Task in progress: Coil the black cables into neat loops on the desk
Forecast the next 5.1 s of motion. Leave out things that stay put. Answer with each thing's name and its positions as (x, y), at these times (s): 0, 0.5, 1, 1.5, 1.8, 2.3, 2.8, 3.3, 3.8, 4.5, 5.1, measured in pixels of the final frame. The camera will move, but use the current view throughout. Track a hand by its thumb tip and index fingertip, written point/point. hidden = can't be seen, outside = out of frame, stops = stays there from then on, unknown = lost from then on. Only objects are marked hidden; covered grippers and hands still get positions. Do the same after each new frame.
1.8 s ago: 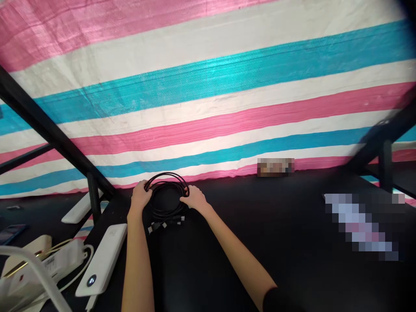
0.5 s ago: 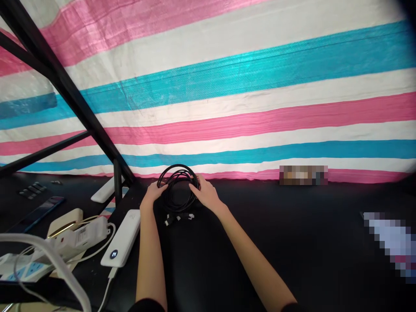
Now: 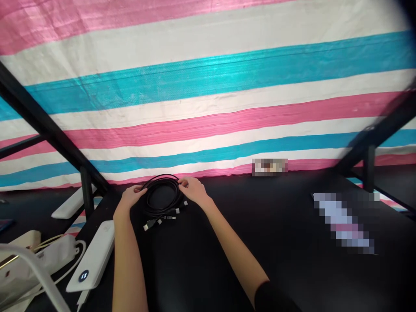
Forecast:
thick black HDMI cable: (161, 192) (163, 194) (163, 194) (163, 191) (164, 193) (164, 193) (164, 190) (164, 194) (163, 191) (153, 194) (156, 183)
right hand: (181, 187)/(179, 184) (180, 194)/(184, 190) (177, 196)/(184, 192) (179, 194)/(182, 194) (182, 197)/(188, 205) (181, 195)/(184, 199) (174, 183)/(174, 181) (185, 179)/(184, 176) (182, 195)/(182, 189) (167, 184)/(169, 184) (178, 170)/(169, 174)

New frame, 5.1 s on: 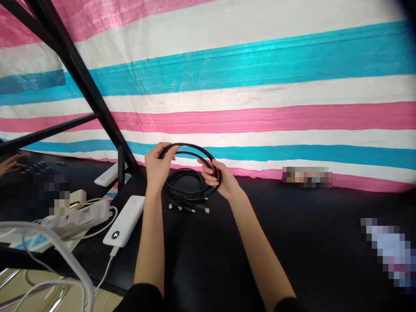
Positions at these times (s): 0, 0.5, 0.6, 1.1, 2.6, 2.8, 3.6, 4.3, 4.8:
thick black HDMI cable: (188, 169) (216, 170) (222, 171) (243, 173) (222, 205) (230, 213) (223, 169) (260, 173) (267, 186)
left hand: (177, 147)/(176, 150) (177, 144)/(174, 163) (179, 144)/(177, 161) (140, 140)/(147, 145) (85, 154)/(106, 150) (118, 144)/(140, 154) (172, 139)/(181, 155) (147, 136)/(157, 146) (117, 144)/(126, 141)
right hand: (208, 161)/(198, 164) (249, 147)/(233, 147) (255, 147)/(239, 152) (333, 144)/(328, 155) unknown

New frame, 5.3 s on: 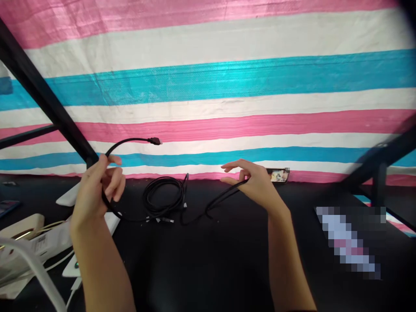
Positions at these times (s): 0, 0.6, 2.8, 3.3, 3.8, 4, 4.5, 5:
thick black HDMI cable: (183, 201) (206, 196) (159, 184) (181, 191) (192, 186) (199, 179) stops
left hand: (106, 156)/(122, 163) (201, 180)/(208, 187) (150, 177)/(151, 164) (155, 172)/(157, 163) (172, 175)/(173, 164) (173, 173)/(171, 162) (174, 176)/(185, 171) (170, 160)/(178, 160)
right hand: (222, 178)/(222, 169) (213, 175)/(216, 158) unknown

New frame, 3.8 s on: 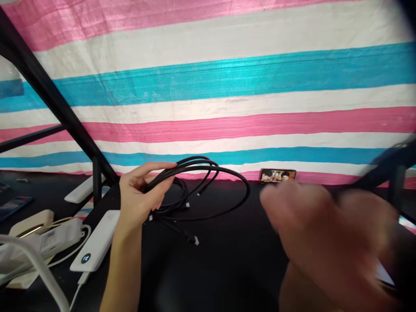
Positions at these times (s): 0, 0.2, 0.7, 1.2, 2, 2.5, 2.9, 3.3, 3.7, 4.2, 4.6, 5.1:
thick black HDMI cable: (194, 187) (202, 181) (198, 179) (199, 181) (219, 180) (216, 193) (206, 202) (207, 183) (235, 149) (212, 161) (215, 179) (213, 198)
left hand: (174, 176)/(175, 165) (175, 174)/(173, 163) (176, 178)/(187, 172) (172, 161)/(180, 161) (195, 163)/(194, 182) (201, 172)/(197, 189) (205, 180)/(199, 191) (177, 158)/(182, 177) (201, 168)/(191, 162) (193, 163)/(183, 182) (201, 170)/(186, 190) (211, 189)/(199, 193)

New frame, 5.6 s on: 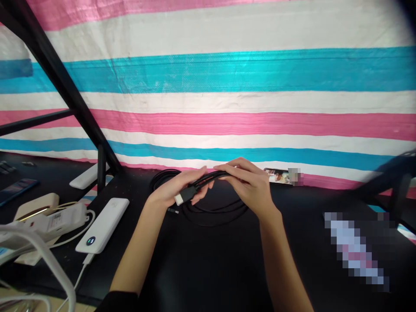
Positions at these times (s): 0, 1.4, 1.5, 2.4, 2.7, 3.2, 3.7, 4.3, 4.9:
thick black HDMI cable: (217, 196) (240, 163) (241, 164) (225, 190) (223, 188) (220, 189) (218, 190) (222, 191) (211, 165)
left hand: (208, 166)/(211, 189) (203, 171)/(199, 175) (205, 168)/(201, 175) (203, 156)/(214, 171) (211, 167)/(213, 173) (208, 162)/(211, 153) (206, 162)/(209, 154) (220, 167)/(217, 168) (171, 140)/(176, 160)
right hand: (221, 175)/(212, 167) (278, 149)/(282, 141) (277, 148)/(279, 140) (234, 165)/(228, 157) (236, 162)/(231, 150) (229, 166)/(229, 151) (225, 174)/(221, 166) (228, 172)/(222, 161) (238, 155)/(233, 149)

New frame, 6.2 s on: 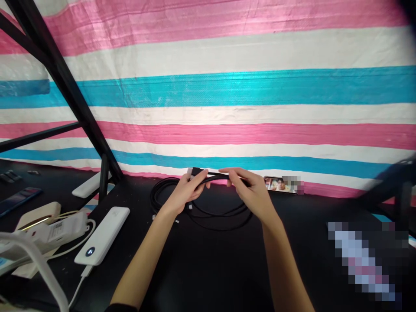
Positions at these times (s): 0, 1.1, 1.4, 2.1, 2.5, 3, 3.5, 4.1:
thick black HDMI cable: (220, 198) (220, 192) (218, 194) (218, 199) (218, 200) (215, 200) (211, 191) (212, 181)
left hand: (208, 169)/(207, 188) (209, 174)/(206, 179) (200, 165)/(206, 181) (198, 161)/(202, 179) (203, 165)/(201, 185) (205, 169)/(202, 177) (180, 154)/(178, 165) (167, 151)/(170, 172)
right hand: (230, 171)/(220, 169) (234, 168)/(228, 165) (233, 167)/(225, 165) (222, 176)/(217, 171) (226, 174)/(217, 169) (224, 175)/(215, 170) (224, 175)/(218, 173) (231, 174)/(228, 160)

